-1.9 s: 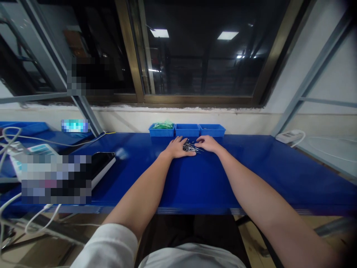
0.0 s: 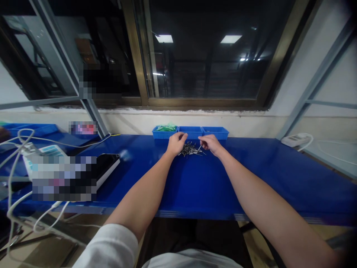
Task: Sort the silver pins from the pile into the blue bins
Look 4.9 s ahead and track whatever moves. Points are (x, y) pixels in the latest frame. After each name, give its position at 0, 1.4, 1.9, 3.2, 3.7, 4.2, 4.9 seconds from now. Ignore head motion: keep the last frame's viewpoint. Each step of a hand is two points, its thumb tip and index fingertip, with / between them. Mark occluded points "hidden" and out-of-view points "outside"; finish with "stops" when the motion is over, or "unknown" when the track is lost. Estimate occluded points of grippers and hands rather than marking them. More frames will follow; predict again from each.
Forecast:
left hand: (187, 135)/(187, 136) (197, 151)/(192, 141) (195, 145)/(194, 148) (181, 140)/(184, 140) (182, 141)/(184, 139) (187, 129)/(189, 128) (185, 129)/(189, 130)
right hand: (199, 137)/(201, 144) (198, 144)/(197, 144) (195, 138)/(197, 139) (206, 127)/(199, 134) (210, 129)/(202, 135) (200, 137)/(199, 135) (199, 139)/(198, 141)

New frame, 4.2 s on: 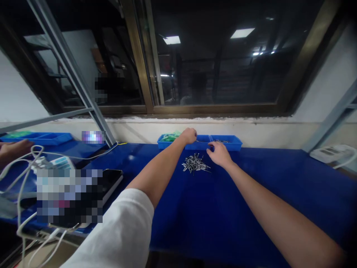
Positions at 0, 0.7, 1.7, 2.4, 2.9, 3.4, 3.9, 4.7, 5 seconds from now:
silver pin: hidden hidden hidden (199, 136) (201, 148) (221, 138) hidden hidden hidden
left hand: (194, 138)/(196, 137) (192, 138)/(196, 139) (194, 147)/(196, 149) (196, 139)/(197, 139) (198, 151)/(199, 149) (196, 149)/(195, 147) (195, 151)/(195, 146) (182, 148)/(177, 139) (182, 150)/(177, 140)
right hand: (208, 149)/(208, 145) (207, 150)/(206, 151) (208, 150)/(207, 152) (206, 147)/(207, 145) (204, 152)/(201, 146) (220, 139)/(218, 140) (203, 154)/(204, 149) (216, 152)/(225, 140) (215, 154)/(224, 141)

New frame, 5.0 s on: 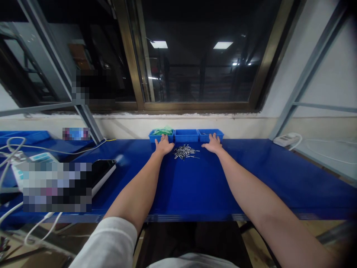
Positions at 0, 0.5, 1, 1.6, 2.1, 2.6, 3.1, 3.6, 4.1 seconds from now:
silver pin: hidden hidden (196, 151) (191, 146) (192, 146) hidden hidden hidden hidden
left hand: (173, 144)/(167, 135) (182, 146)/(182, 144) (191, 151)/(190, 149) (190, 147)/(189, 145) (188, 146)/(188, 148) (182, 144)/(182, 140) (191, 153)/(186, 145) (193, 155)/(188, 147) (193, 155)/(189, 147)
right hand: (202, 146)/(210, 134) (195, 151)/(193, 150) (196, 151)/(197, 152) (193, 146)/(193, 148) (192, 143)/(193, 145) (209, 131)/(206, 132) (195, 151)/(194, 150) stops

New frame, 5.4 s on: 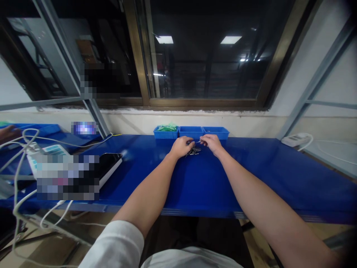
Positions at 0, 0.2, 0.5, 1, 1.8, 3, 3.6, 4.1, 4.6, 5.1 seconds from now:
silver pin: (197, 142) (205, 144) hidden hidden hidden hidden hidden hidden hidden hidden
silver pin: hidden hidden hidden hidden (195, 142) (204, 135) hidden hidden hidden hidden
left hand: (193, 143)/(194, 141) (189, 141)/(190, 139) (186, 141)/(187, 139) (193, 147)/(188, 142) (193, 142)/(193, 144) (195, 148)/(188, 142) unknown
right hand: (201, 138)/(200, 141) (207, 133)/(207, 141) (218, 127)/(212, 131) (197, 145)/(197, 143) (195, 143)/(195, 145) (205, 135)/(204, 135) (196, 149)/(195, 149) (196, 141)/(197, 146) (199, 137)/(199, 142) (206, 135)/(208, 129)

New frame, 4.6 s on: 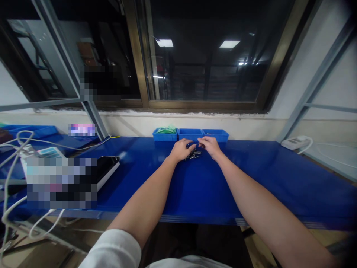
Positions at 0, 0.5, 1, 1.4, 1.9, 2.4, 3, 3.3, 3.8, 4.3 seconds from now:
silver pin: hidden hidden hidden (197, 148) (198, 143) (194, 141) (193, 145) (195, 146) hidden hidden
left hand: (194, 145)/(193, 143) (194, 149)/(188, 142) (197, 155)/(193, 145) (198, 155)/(193, 146) (197, 146)/(197, 146) (197, 146)/(194, 141) (196, 146)/(193, 148) (199, 150)/(195, 149) (182, 137)/(182, 137) (195, 151)/(189, 146)
right hand: (199, 139)/(199, 144) (206, 137)/(208, 131) (196, 150)/(196, 150) (198, 149)/(197, 150) (199, 140)/(198, 142) (194, 142)/(194, 140) (195, 144)/(195, 145) (195, 142)/(197, 145) (204, 129)/(198, 133) (200, 147)/(201, 148)

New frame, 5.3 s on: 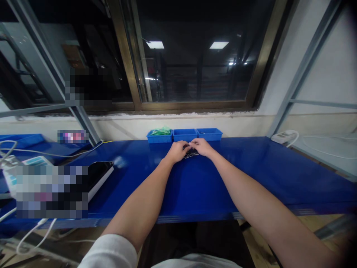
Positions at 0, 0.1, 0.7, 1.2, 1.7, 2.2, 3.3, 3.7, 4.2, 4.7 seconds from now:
silver pin: hidden hidden hidden hidden hidden hidden hidden (192, 152) (190, 146) (192, 144)
left hand: (191, 147)/(191, 148) (190, 146)/(190, 148) (183, 142)/(183, 143) (186, 149)/(183, 145) (187, 149)/(185, 146) (186, 145)/(186, 148) (190, 150)/(185, 144) (194, 158)/(188, 147) (191, 150)/(190, 147) (187, 147)/(187, 149)
right hand: (189, 144)/(190, 147) (189, 142)/(191, 146) (195, 134)/(194, 144) (194, 144)/(195, 146) (195, 148)/(195, 149) (188, 144)/(189, 146) (197, 140)/(197, 139) (193, 154)/(193, 154) (190, 145)/(191, 146) (194, 136)/(193, 145)

